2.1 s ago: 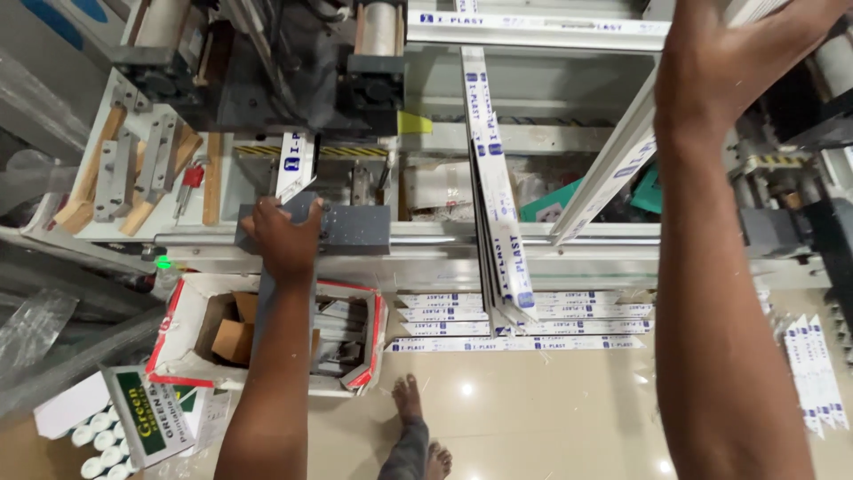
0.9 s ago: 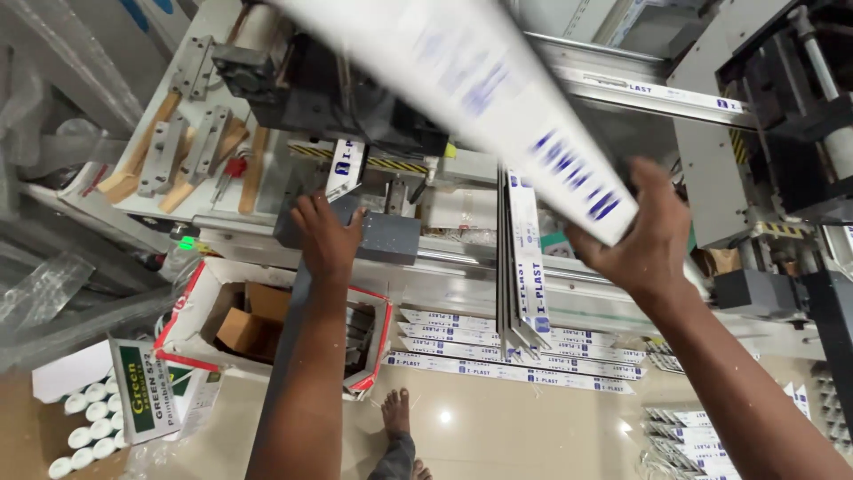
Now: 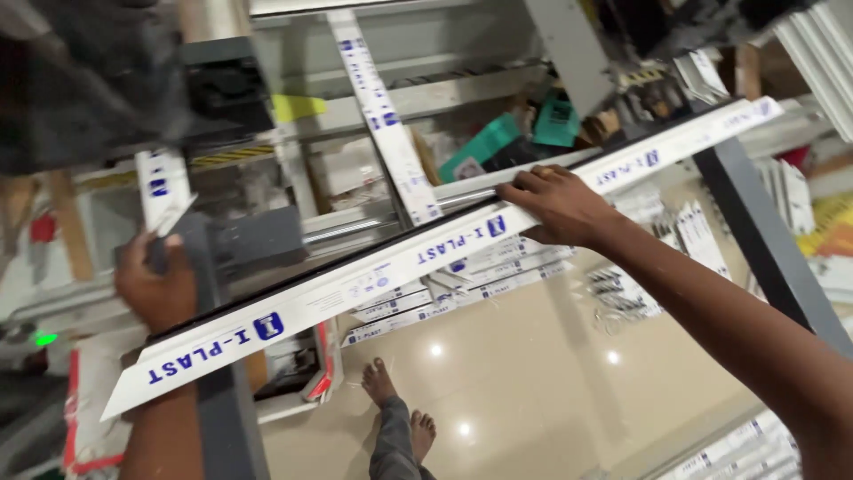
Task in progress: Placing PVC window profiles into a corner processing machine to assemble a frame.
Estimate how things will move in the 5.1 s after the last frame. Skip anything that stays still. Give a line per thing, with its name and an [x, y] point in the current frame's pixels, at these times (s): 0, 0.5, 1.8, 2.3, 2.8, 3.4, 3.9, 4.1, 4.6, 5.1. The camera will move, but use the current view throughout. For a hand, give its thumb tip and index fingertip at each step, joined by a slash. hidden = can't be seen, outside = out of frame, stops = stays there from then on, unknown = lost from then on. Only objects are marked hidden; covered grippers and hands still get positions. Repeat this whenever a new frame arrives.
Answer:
straight white mitred PVC profile: [500, 227] [503, 238] hidden hidden [542, 186] [513, 176] [472, 177] [473, 178] [468, 181] [440, 190]
left hand: [177, 240]/[157, 233] [190, 251]/[161, 235] [195, 233]/[163, 221] [164, 221]/[158, 212] [130, 238]/[163, 215] [190, 234]/[153, 235] [173, 231]/[146, 224] [166, 232]/[142, 223] [153, 239]/[129, 228] [181, 247]/[130, 237]
right hand: [531, 236]/[502, 190] [546, 250]/[541, 198] unknown

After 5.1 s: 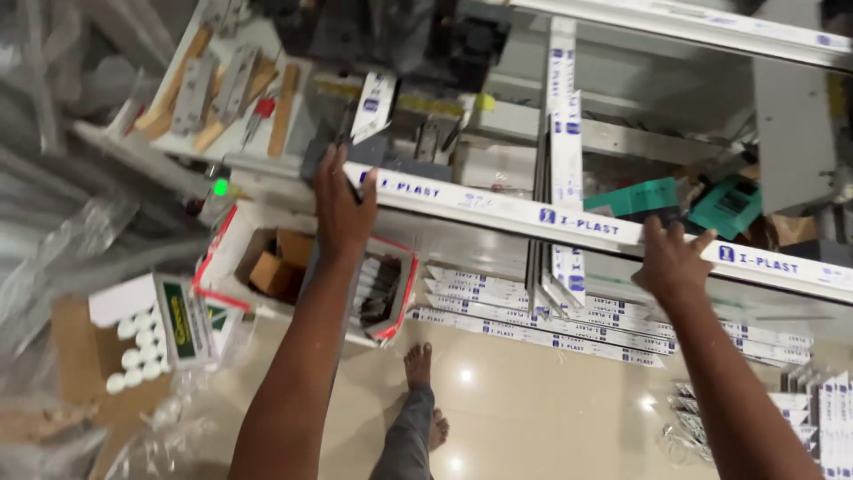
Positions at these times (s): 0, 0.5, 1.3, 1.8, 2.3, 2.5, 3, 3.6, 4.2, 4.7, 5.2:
straight white mitred PVC profile: [606, 229] [629, 230] [628, 219] [625, 209] [625, 214] [626, 213] [625, 215] [628, 217] [630, 219] [626, 220] [622, 225]
left hand: [372, 174]/[343, 148] [540, 213]/[515, 169] [526, 225]/[508, 176] [523, 217]/[505, 168] [526, 222]/[508, 172] [527, 222]/[510, 171] [526, 225]/[510, 170] [524, 232]/[513, 175] [526, 232]/[516, 176] [523, 232]/[512, 176] [518, 239]/[506, 181]
right hand: [641, 274]/[649, 218] [658, 259]/[673, 214] [654, 250]/[668, 207] [654, 242]/[667, 199] [654, 248]/[667, 199] [654, 249]/[669, 198] [653, 245]/[667, 194] [650, 246]/[669, 203] [649, 250]/[669, 207] [647, 249]/[667, 206] [639, 252]/[660, 209]

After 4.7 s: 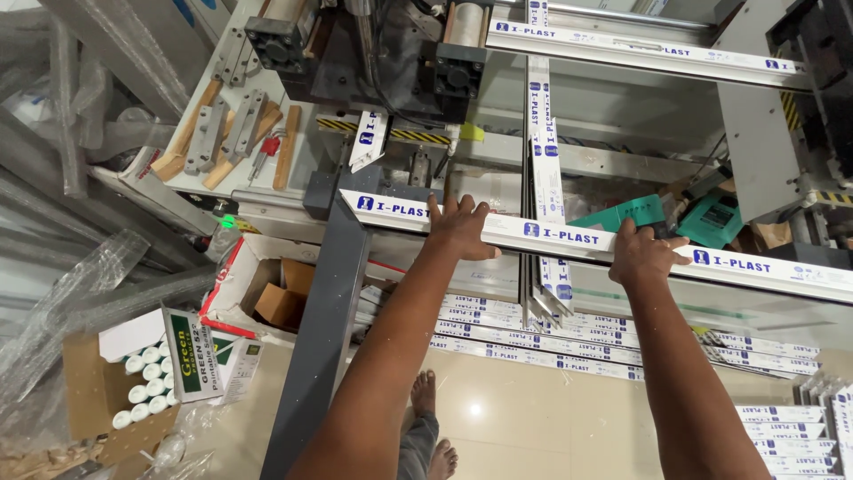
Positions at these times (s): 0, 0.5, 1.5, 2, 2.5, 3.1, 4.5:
straight white mitred PVC profile: [593, 243] [590, 248] [550, 258] [545, 256] [540, 260] stops
left hand: [495, 258]/[483, 207] [491, 265]/[479, 213] [445, 281]/[427, 237] [443, 280]/[427, 237] [437, 282]/[423, 240] [440, 281]/[422, 236] [443, 276]/[425, 228]
right hand: [618, 270]/[633, 229] [611, 274]/[627, 232] [564, 262]/[568, 239] [561, 261]/[566, 239] [558, 269]/[563, 242] [556, 263]/[563, 238] [558, 271]/[567, 234]

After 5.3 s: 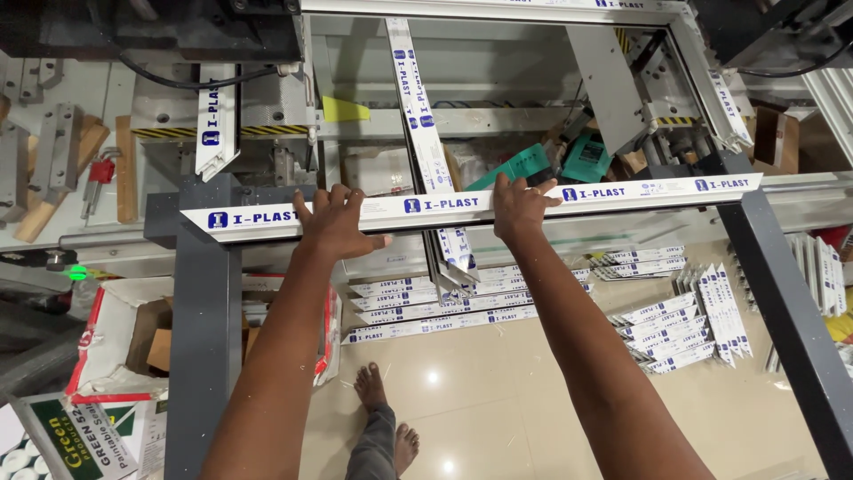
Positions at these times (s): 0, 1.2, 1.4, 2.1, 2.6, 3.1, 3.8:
straight white mitred PVC profile: [477, 205] [506, 207] [493, 187] [470, 114] [510, 131] [532, 140] [373, 48]
U-shaped white PVC frame section: [486, 7] [486, 7] [486, 7] [486, 7] [486, 7] [409, 1] [360, 76]
left hand: [387, 247]/[358, 197] [399, 240]/[374, 184] [406, 260]/[390, 200] [433, 159]/[441, 162] [409, 47]/[389, 52] [371, 17]/[391, 19] [400, 88]/[383, 102]
right hand: [506, 220]/[509, 183] [544, 229]/[540, 187] [548, 228]/[534, 173] [527, 187]/[535, 128] unknown

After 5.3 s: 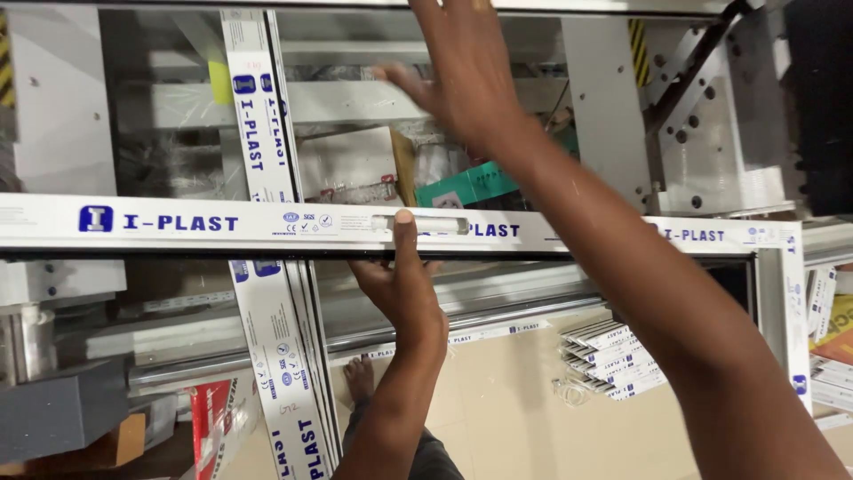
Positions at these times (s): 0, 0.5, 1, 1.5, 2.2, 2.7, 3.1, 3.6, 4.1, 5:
U-shaped white PVC frame section: [421, 227] [533, 318] [569, 355] outside hidden outside outside outside outside outside
left hand: [405, 218]/[370, 218] [419, 260]/[378, 257] [431, 292]/[380, 291] [411, 335]/[363, 321] outside/[521, 467] outside outside outside outside outside

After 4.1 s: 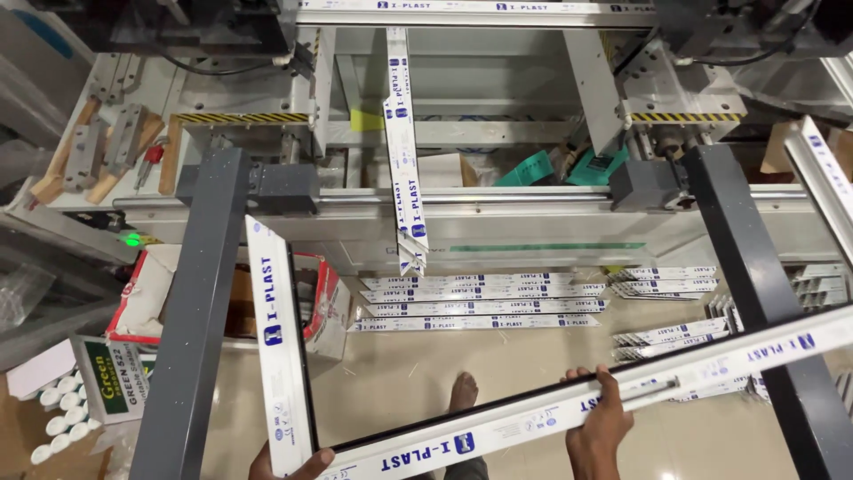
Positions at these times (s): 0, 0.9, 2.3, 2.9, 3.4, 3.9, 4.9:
U-shaped white PVC frame section: [633, 393] [571, 305] [451, 198] [466, 174] [466, 174] [492, 118] [486, 101]
left hand: [326, 445]/[304, 414] [180, 345]/[188, 323] [184, 259]/[158, 255] [217, 262]/[195, 262] [594, 215]/[588, 174] [617, 183]/[615, 153] [615, 186]/[612, 156]
right hand: [601, 372]/[597, 370] [534, 296]/[508, 303] [462, 215]/[450, 218] [511, 260]/[511, 259] [670, 218]/[683, 186] [685, 203]/[692, 158] [689, 126]/[694, 132]

